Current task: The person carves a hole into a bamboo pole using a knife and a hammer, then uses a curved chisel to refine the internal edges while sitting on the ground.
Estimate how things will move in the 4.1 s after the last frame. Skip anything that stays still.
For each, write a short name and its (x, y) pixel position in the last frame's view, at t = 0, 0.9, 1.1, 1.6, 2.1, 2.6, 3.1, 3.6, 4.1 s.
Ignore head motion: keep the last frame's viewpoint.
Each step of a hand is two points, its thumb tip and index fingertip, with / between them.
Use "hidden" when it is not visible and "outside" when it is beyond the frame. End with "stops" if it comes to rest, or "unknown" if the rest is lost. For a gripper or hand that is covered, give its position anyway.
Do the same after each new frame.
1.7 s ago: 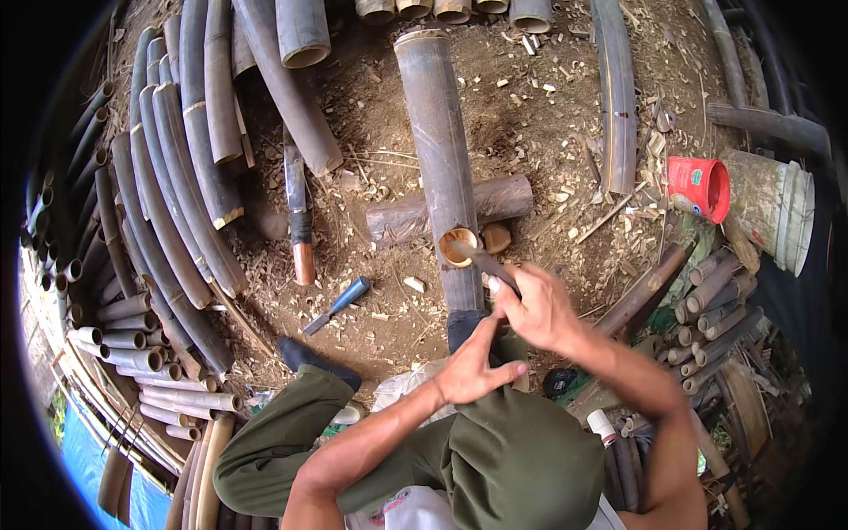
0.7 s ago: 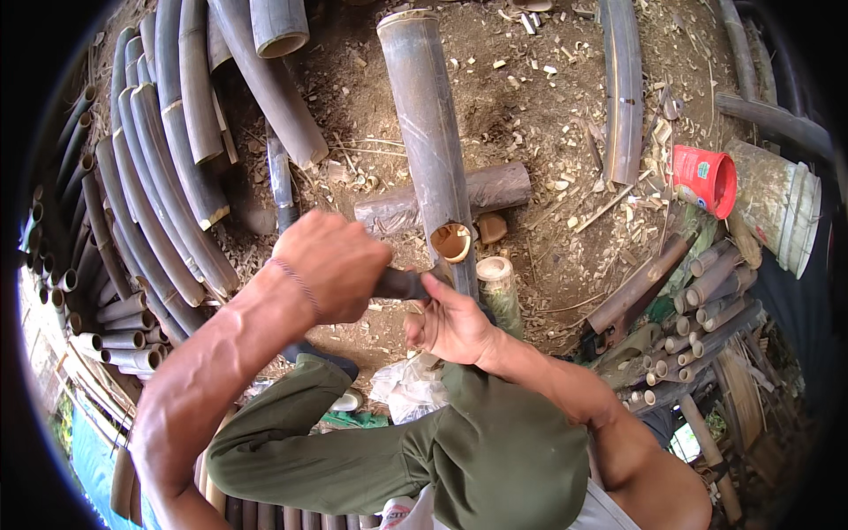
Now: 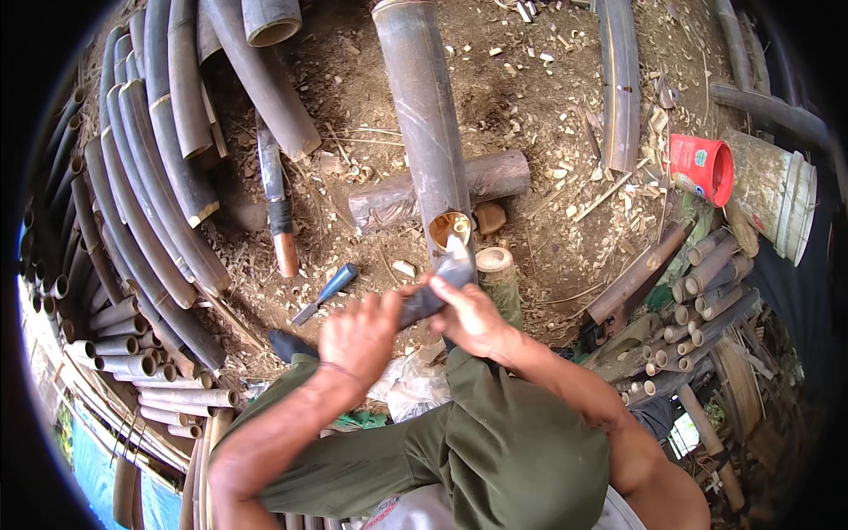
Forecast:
curved knife with dark wooden handle: (427, 299) (434, 302) (470, 286) (399, 263) (429, 295) (495, 252) (498, 198) (498, 274) (447, 284)
left hand: (392, 327)/(393, 308) (406, 340)/(404, 313) (476, 335)/(459, 304) (365, 271)/(370, 258) (421, 341)/(385, 327) (501, 240)/(503, 275) (429, 232)/(458, 211) (490, 261)/(511, 270) (451, 261)/(434, 289)
right hand: (438, 277)/(422, 283) (439, 285)/(428, 289) (460, 273)/(456, 274) (415, 247)/(403, 240) (431, 303)/(415, 284) (514, 276)/(511, 249) (474, 240)/(482, 238) (516, 284)/(509, 265) (441, 307)/(448, 282)

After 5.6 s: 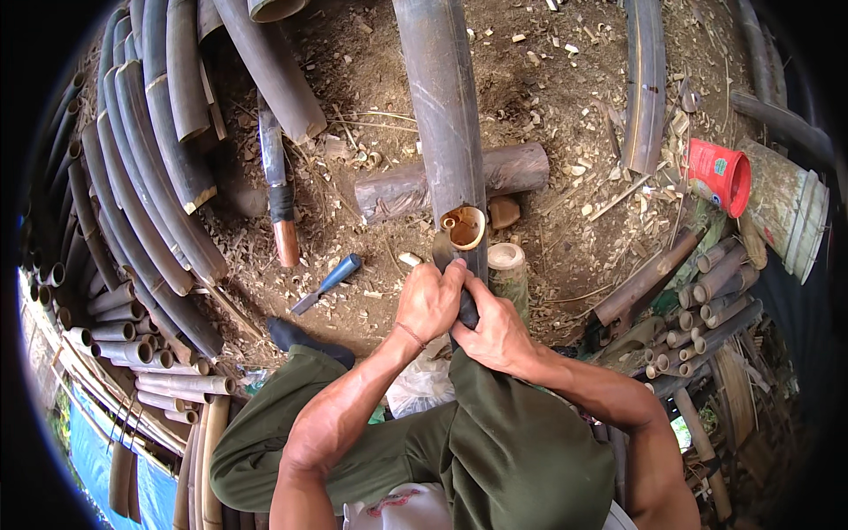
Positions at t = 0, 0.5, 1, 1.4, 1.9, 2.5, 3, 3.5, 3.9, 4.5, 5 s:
curved knife with dark wooden handle: (458, 285) (509, 261) (531, 215) (512, 266) (398, 274) (423, 291) (440, 303) (427, 301) (455, 316) (473, 296) (532, 269)
left hand: (463, 261)/(448, 287) (508, 244)/(511, 264) (460, 222)/(491, 213) (511, 335)/(495, 285) (374, 306)/(360, 277) (445, 253)/(436, 254) (426, 341)/(423, 317) (378, 323)/(384, 304) (417, 347)/(420, 318) (457, 349)/(445, 322) (555, 344)/(549, 283)
right hand: (458, 319)/(463, 270) (517, 286)/(516, 251) (505, 247)/(510, 236) (507, 273)/(515, 267) (410, 247)/(393, 265) (486, 235)/(449, 232) (445, 286)/(440, 290) (449, 278)/(428, 278) (463, 299)/(452, 298) (467, 280)/(459, 285) (545, 306)/(542, 250)

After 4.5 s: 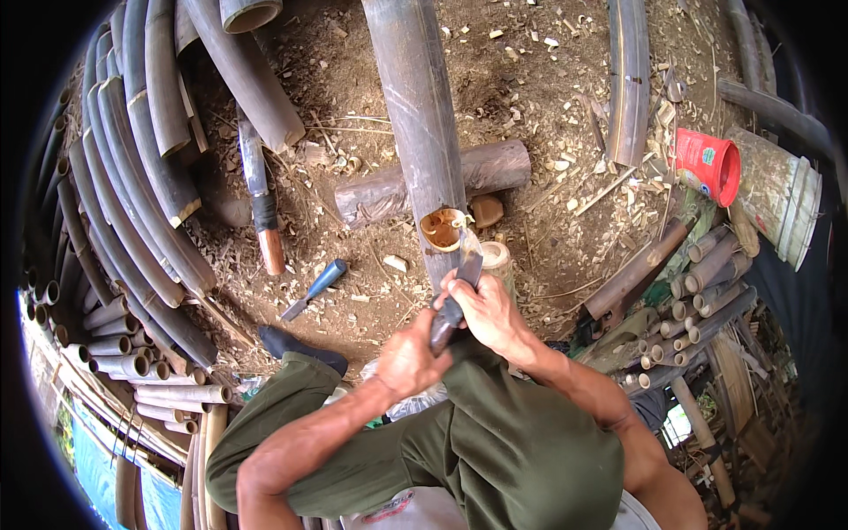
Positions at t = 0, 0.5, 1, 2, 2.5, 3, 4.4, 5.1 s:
curved knife with dark wooden handle: (457, 297) (514, 268) (486, 279) (507, 281) (450, 287) (472, 279) (547, 305) (539, 229)
left hand: (445, 350)/(431, 323) (540, 342)/(533, 281) (479, 264)/(498, 288) (486, 255)/(515, 249) (448, 266)/(442, 296) (473, 257)/(479, 269) (534, 352)/(503, 309) (470, 249)/(432, 215)
right hand: (450, 281)/(443, 286) (529, 305)/(522, 249) (506, 300)/(491, 291) (526, 293)/(522, 268) (454, 318)/(452, 273) (479, 301)/(478, 260) (541, 317)/(539, 289) (509, 223)/(519, 214)

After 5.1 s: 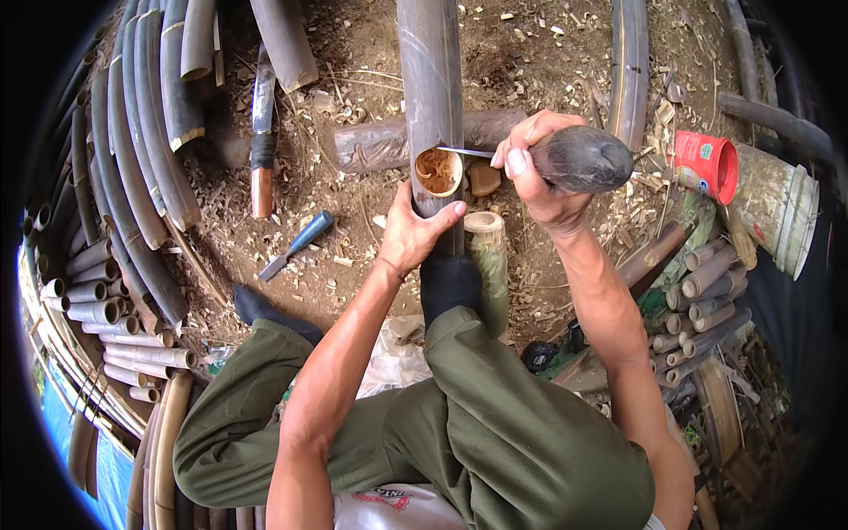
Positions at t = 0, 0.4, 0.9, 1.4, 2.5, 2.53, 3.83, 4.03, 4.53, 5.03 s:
curved knife with dark wooden handle: (537, 158) (557, 157) (546, 211) (461, 281) (474, 272) (473, 272) (506, 136) (499, 120) (458, 263) (459, 254)
left hand: (464, 206)/(427, 178) (463, 203)/(432, 175) (452, 212)/(439, 172) (456, 209)/(445, 178) (450, 212)/(434, 175) (450, 211)/(435, 175) (454, 168)/(436, 186) (447, 163)/(440, 181) (436, 205)/(437, 178) (434, 192)/(410, 184)
right hand: (507, 150)/(517, 141) (549, 139)/(556, 134) (526, 217)/(528, 208) (442, 317)/(438, 303) (468, 322)/(456, 306) (468, 321)/(456, 305) (495, 114)/(503, 112) (468, 101)/(479, 102) (448, 310)/(438, 295) (451, 287)/(446, 280)

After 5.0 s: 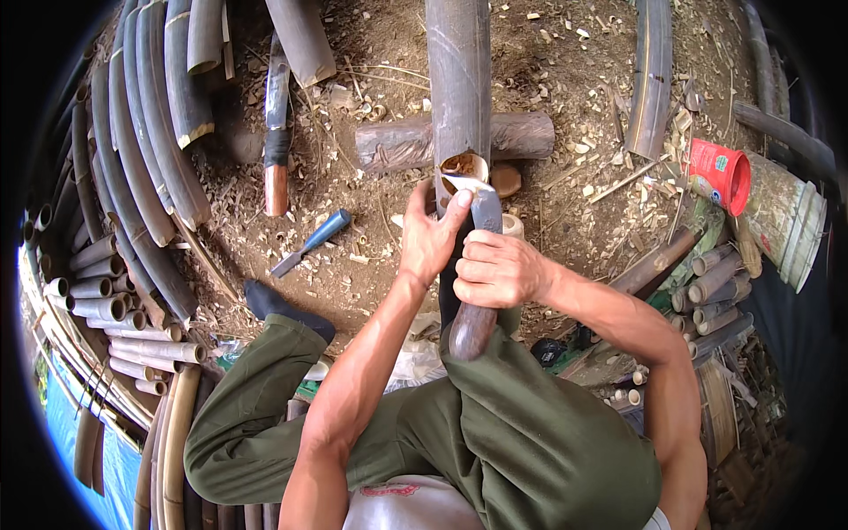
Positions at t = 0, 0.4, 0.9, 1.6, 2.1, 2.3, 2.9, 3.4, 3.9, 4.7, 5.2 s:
curved knife with dark wooden handle: (482, 258) (583, 212) (532, 236) (452, 247) (529, 198) (533, 153) (599, 198) (593, 208) stops
dark bamboo tube with tapered end: (158, 122) (158, 122) (158, 122) (158, 122) (158, 122) (158, 122) (158, 122) (153, 123) (116, 131) (287, 278) (321, 224)
left hand: (459, 194)/(431, 183) (592, 313)/(547, 272) (507, 206)/(545, 213) (459, 221)/(436, 250) (505, 175)/(530, 212) (465, 162)/(498, 175) (205, 168)/(156, 163) (144, 195)/(185, 156) unknown
right hand: (473, 291)/(469, 285) (590, 218)/(629, 174) (549, 252)/(549, 221) (442, 272)/(455, 242) (530, 210)/(533, 185) (514, 190)/(516, 176) (585, 223)/(603, 189) (546, 228)/(572, 201) (353, 368)/(343, 262) (421, 393)/(407, 317) (409, 348)/(409, 280)

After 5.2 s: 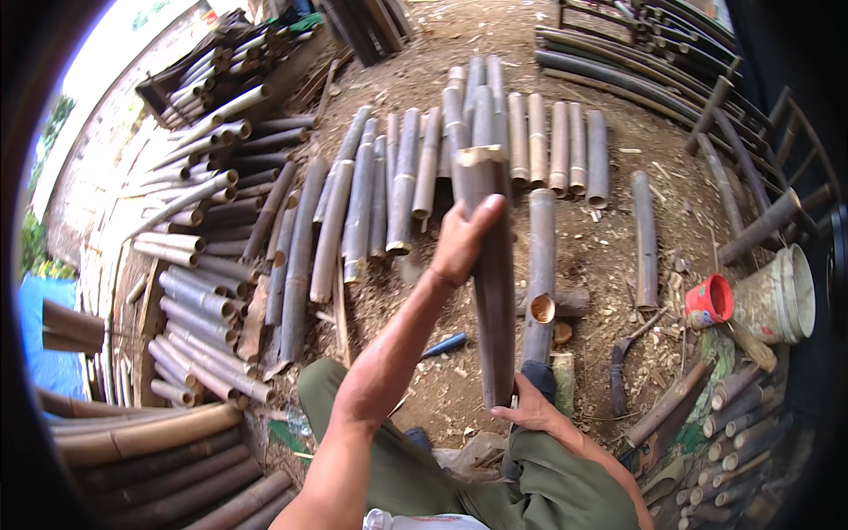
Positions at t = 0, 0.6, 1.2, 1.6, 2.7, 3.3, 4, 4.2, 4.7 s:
dark bamboo tube with tapered end: (493, 278) (468, 259) (376, 217) stops
brownish bamboo tube with tapered end: (330, 232) (334, 225) (351, 228) (464, 265) (604, 261) (597, 270) (609, 279) (591, 293) (625, 323)
green bamboo mallet: (563, 383) (563, 383) (563, 383) (563, 383) (611, 385) (690, 308) (711, 281) (730, 325) (548, 363)
left hand: (492, 198)/(501, 214) (328, 280)/(315, 278) (378, 344)/(396, 326) (466, 199)/(473, 198) (630, 301)/(618, 214) (633, 314)/(631, 227) (637, 315)/(646, 237) (641, 321)/(649, 237) (563, 329)/(563, 282)
right hand: (491, 414)/(499, 374) (487, 358)/(496, 328) (388, 290)/(399, 268) (463, 376)/(474, 327) (584, 440)/(609, 411) (708, 424)/(769, 289) (717, 432)/(747, 342) (688, 394)/(712, 350) (591, 344)/(645, 280)

